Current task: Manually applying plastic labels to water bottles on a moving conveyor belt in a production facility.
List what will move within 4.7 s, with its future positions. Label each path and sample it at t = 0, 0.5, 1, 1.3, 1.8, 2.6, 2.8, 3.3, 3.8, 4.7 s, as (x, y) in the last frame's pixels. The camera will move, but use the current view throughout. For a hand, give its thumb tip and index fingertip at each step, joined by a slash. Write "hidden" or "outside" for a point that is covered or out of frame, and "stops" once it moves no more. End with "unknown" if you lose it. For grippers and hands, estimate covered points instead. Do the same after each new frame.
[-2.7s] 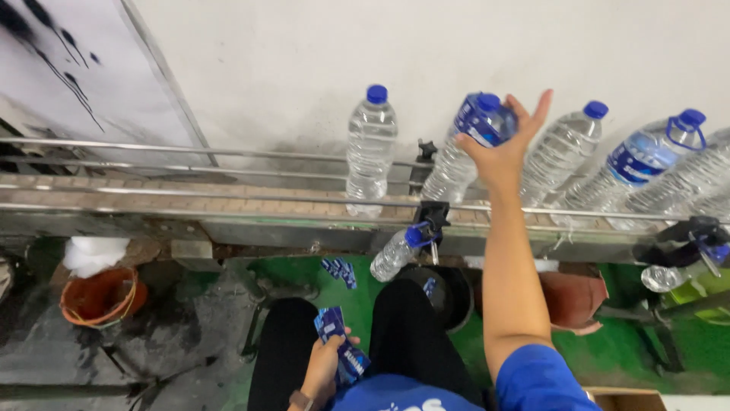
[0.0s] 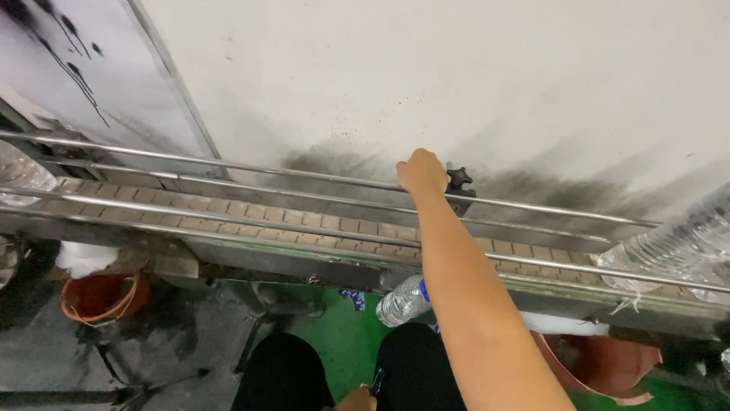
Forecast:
right hand: (406, 168)/(412, 172) (401, 171)/(411, 171) (400, 171)/(409, 173) (399, 172)/(408, 173) (399, 173)/(409, 173) (396, 174)/(408, 173) (396, 174)/(408, 173) (397, 174)/(409, 173) (392, 172)/(405, 173) (522, 246)/(508, 253)

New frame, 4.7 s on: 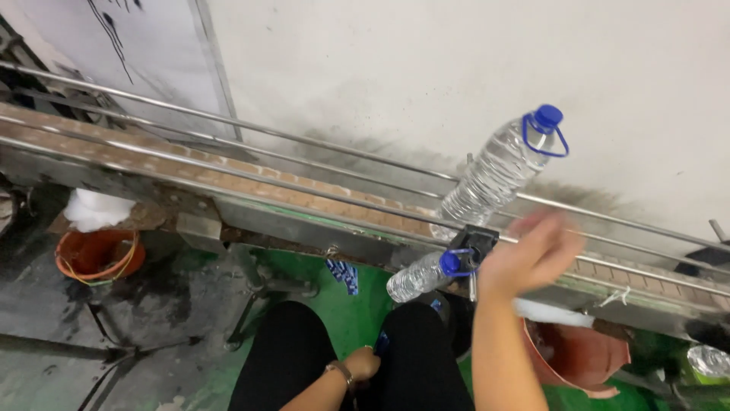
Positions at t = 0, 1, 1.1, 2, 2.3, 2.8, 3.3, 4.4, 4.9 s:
stack of blue plastic labels: (379, 344) (355, 326) (355, 322) (347, 323) (348, 322) (348, 320) (355, 326) (359, 325) (365, 333)
large water bottle with blue handle: (496, 174) (496, 174) (496, 174) (496, 174) outside outside outside (593, 204) outside
left hand: (375, 356)/(375, 360) (337, 340)/(330, 336) (330, 341)/(323, 337) (345, 335)/(345, 330) (346, 336)/(343, 330) (345, 332)/(345, 336) (351, 335)/(349, 335) (356, 335)/(357, 337) (361, 347)/(362, 347)
right hand: (541, 222)/(528, 227) (360, 317)/(350, 331) (359, 313)/(348, 330) (677, 224)/outside (678, 212)/outside (721, 219)/outside (678, 213)/outside (507, 177)/(590, 182) (421, 325)/(426, 315)

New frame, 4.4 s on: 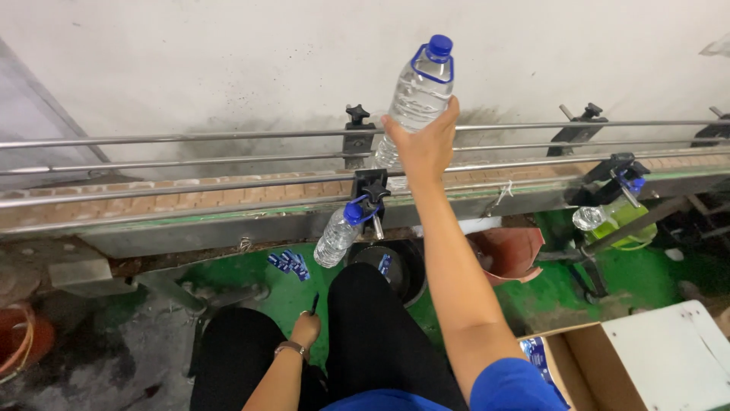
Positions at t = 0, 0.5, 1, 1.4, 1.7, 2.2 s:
large water bottle with blue handle: (415, 108) (523, 146) stops
right hand: (383, 117)/(454, 99) (365, 282)/(367, 271) (313, 293)/(315, 289) (313, 297)/(317, 292) (311, 301)/(317, 294) (337, 312)/(342, 298)

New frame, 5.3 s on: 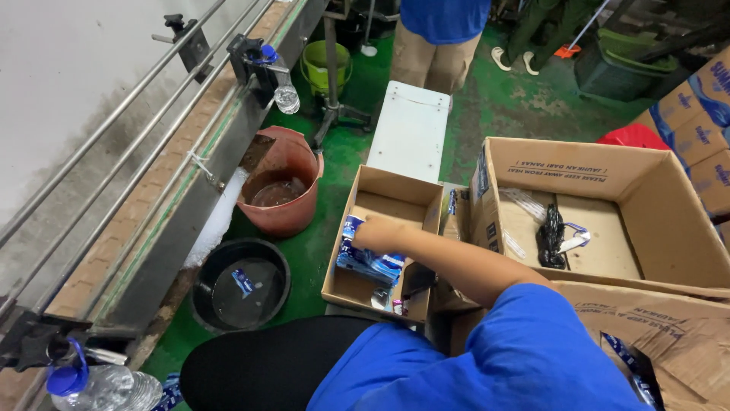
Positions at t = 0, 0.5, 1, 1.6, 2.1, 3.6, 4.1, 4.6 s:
small bundle of blue labels: (356, 234) (315, 315) outside hidden hidden hidden hidden hidden
right hand: (372, 248)/(364, 247) (322, 301)/(311, 299) outside outside outside outside outside outside

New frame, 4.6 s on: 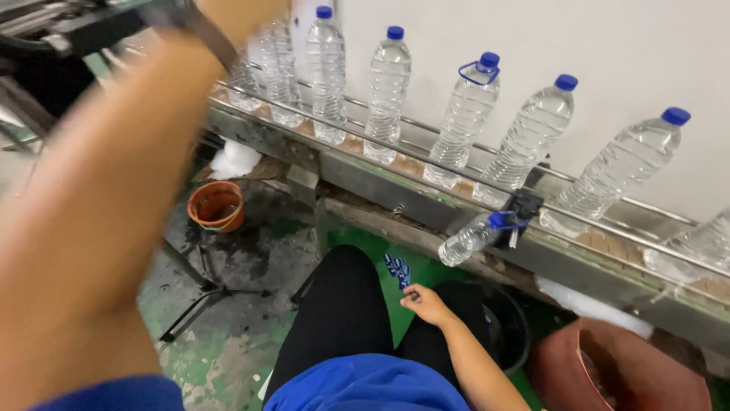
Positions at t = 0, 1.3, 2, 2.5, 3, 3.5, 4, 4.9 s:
stack of blue plastic labels: hidden (401, 284) (405, 279) (406, 285) (413, 295) (413, 296) (412, 299) (407, 298)
blue plastic sleeve label: hidden hidden hidden (419, 297) (572, 168) (569, 125) (607, 175) (694, 206)
left hand: (335, 38)/(339, 21) (408, 288)/(404, 294) (414, 279)/(410, 287) (410, 277)/(409, 285) (424, 282)/(427, 289) (419, 290)/(415, 291) (421, 297)/(413, 294) (406, 296)/(408, 298)
right hand: (399, 304)/(402, 294) (415, 281)/(413, 282) (413, 275)/(411, 283) (420, 282)/(417, 286) (531, 159)/(545, 150) (540, 122)/(593, 88) (548, 175)/(637, 153) (412, 277)/(416, 279)

